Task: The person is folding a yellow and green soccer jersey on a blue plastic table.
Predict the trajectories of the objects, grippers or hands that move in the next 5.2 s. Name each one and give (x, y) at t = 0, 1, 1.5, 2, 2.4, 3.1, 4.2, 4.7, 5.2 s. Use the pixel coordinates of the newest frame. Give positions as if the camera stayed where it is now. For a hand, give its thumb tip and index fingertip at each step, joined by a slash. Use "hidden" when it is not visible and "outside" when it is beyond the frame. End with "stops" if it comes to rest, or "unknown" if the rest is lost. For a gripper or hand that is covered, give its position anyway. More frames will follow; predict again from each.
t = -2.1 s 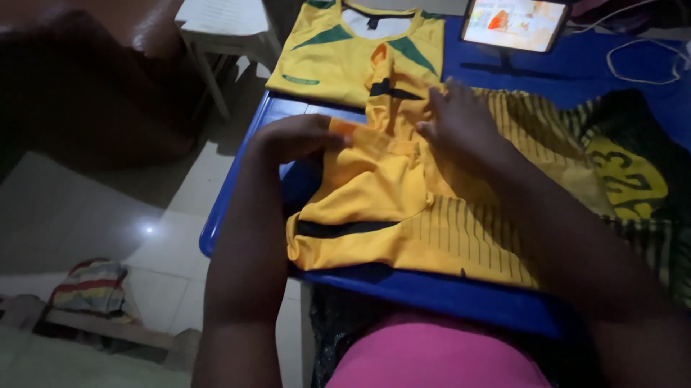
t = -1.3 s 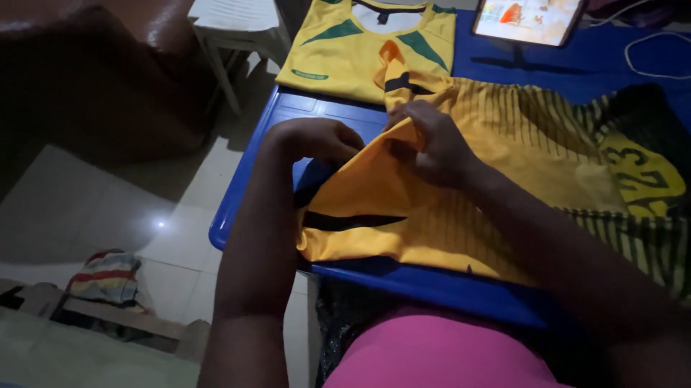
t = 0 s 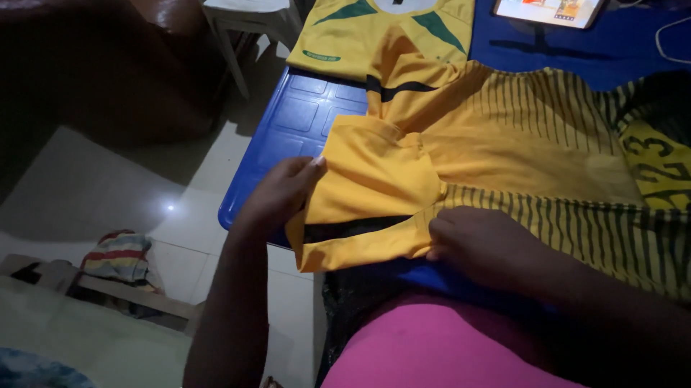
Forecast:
yellow and dark green striped jersey with number 23: (513, 181) (501, 177) (477, 169) (481, 167) (480, 167) (472, 163) (460, 149) (456, 150) (461, 155)
left hand: (323, 159)/(333, 177) (287, 133)/(274, 136) (281, 109)/(268, 121) (306, 99)/(300, 97) (310, 72)/(303, 77) (302, 55)/(296, 49) (525, 189)/(518, 174) (524, 189)/(523, 171) (530, 200)/(533, 154)
right hand: (427, 261)/(442, 245) (418, 266)/(432, 253) (397, 264)/(404, 253) (396, 262)/(401, 252) (397, 262)/(401, 252) (395, 258)/(395, 248) outside outside outside

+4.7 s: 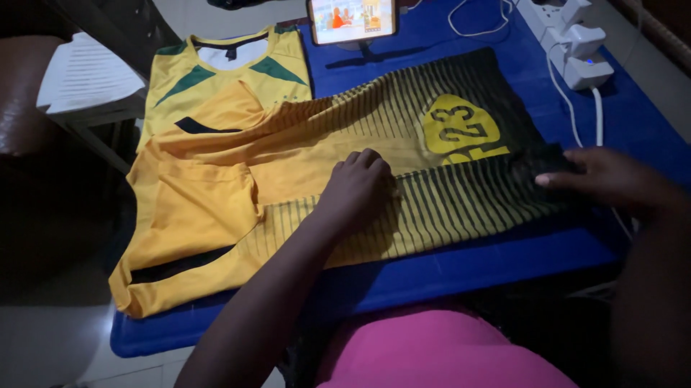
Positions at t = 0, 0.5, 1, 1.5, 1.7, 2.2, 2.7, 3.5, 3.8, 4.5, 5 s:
yellow and dark green striped jersey with number 23: (333, 172) (336, 176) (336, 176) (339, 174) (341, 177) (346, 181) stops
left hand: (391, 188)/(385, 173) (396, 197)/(386, 157) (397, 201)/(381, 155) (353, 266)/(358, 232) (337, 275)/(335, 261) (328, 277)/(318, 271) (379, 244)/(373, 202) (391, 240)/(384, 208) stops
right hand: (545, 181)/(565, 176) (565, 171)/(575, 168) (568, 177)/(584, 168) (558, 160)/(590, 148) (552, 169)/(588, 157) (553, 175)/(585, 165) (414, 215)/(421, 172) (395, 235)/(397, 199) stops

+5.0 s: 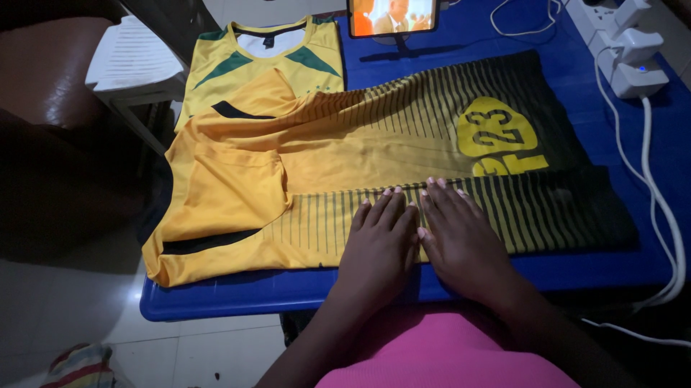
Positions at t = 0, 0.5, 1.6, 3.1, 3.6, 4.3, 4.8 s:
right hand: (422, 231)/(426, 194) (422, 231)/(425, 194) (421, 231)/(425, 194) (421, 231)/(426, 193) (421, 231)/(425, 194) (459, 230)/(473, 183) (547, 201)/(579, 162)

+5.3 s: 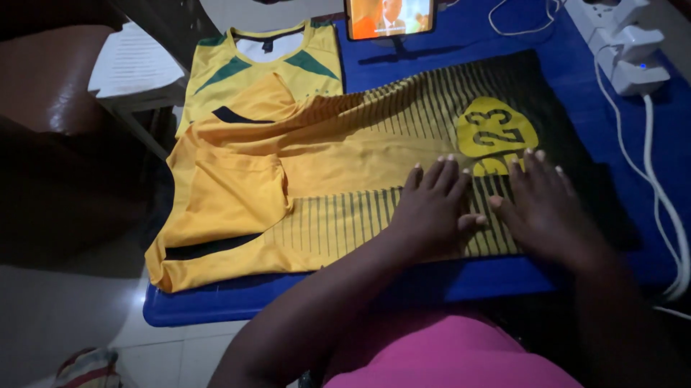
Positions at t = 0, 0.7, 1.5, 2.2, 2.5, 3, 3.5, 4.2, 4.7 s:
yellow and dark green striped jersey with number 23: (380, 172) (378, 174) (356, 184) (361, 191) (364, 191) (358, 190) (356, 191) (363, 187) (349, 196)
left hand: (480, 215)/(466, 166) (483, 216)/(465, 164) (317, 158)/(303, 126) (195, 239)/(181, 226) (202, 259)/(178, 251) (188, 249)/(175, 243) (204, 269)/(184, 246) (198, 264)/(185, 245) (189, 282)/(181, 264)
right hand: (496, 201)/(516, 161) (501, 199)/(523, 156) (377, 196)/(384, 162) (276, 187)/(284, 165) (274, 187)/(280, 169) (279, 179)/(275, 173) (289, 201)/(291, 186) (255, 197)/(257, 184) (290, 257)/(296, 252)

